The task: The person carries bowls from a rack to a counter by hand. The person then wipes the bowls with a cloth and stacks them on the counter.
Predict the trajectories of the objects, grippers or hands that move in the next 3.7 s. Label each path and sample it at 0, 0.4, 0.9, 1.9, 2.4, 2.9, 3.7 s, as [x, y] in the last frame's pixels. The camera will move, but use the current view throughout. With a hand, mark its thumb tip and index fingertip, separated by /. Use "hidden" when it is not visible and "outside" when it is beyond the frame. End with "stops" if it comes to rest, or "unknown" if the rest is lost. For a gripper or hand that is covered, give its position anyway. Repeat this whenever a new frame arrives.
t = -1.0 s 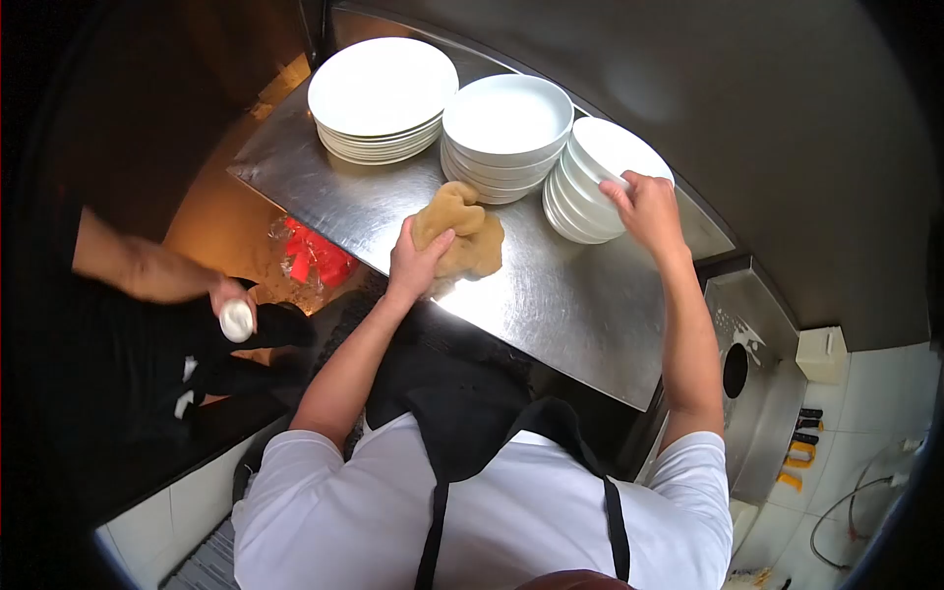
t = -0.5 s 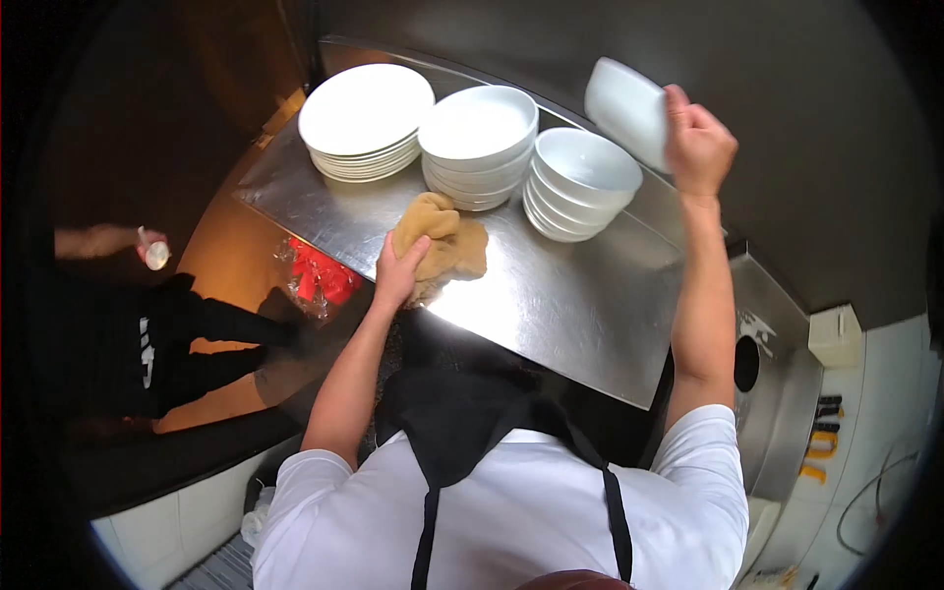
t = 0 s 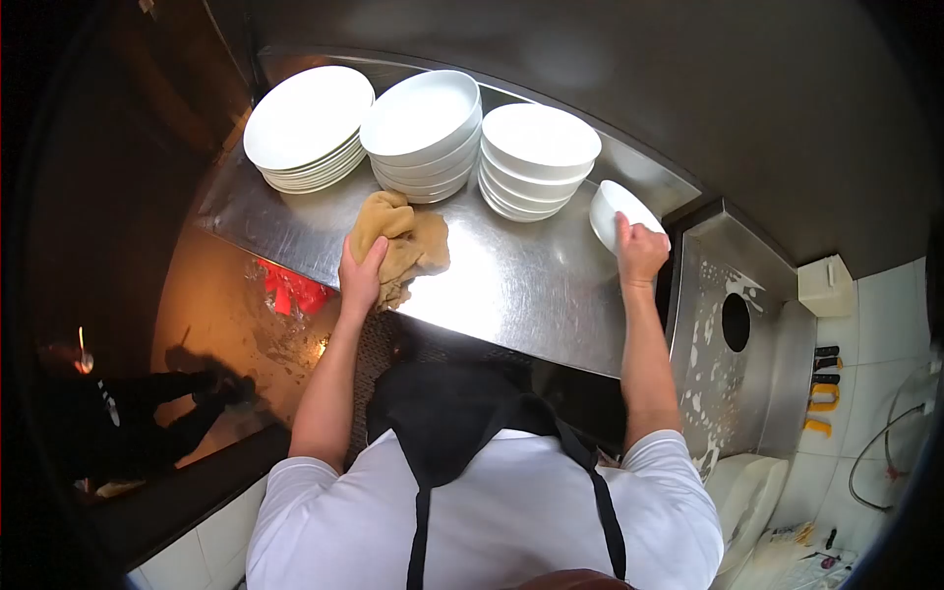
white ceramic bowl: [624, 217] [603, 215] [573, 227] stops
white ceramic bowl: [540, 142] [540, 142] [512, 150] [616, 211] [606, 212] stops
white ceramic bowl: [531, 178] [531, 178] [531, 178] [531, 178] [526, 154] [619, 158] [625, 203]
right hand: [618, 216]/[632, 238] [585, 203]/[602, 196] [514, 136]/[559, 149] [592, 226]/[611, 239] [512, 165]/[549, 178] [642, 148]/[663, 184] [601, 220]/[616, 236]

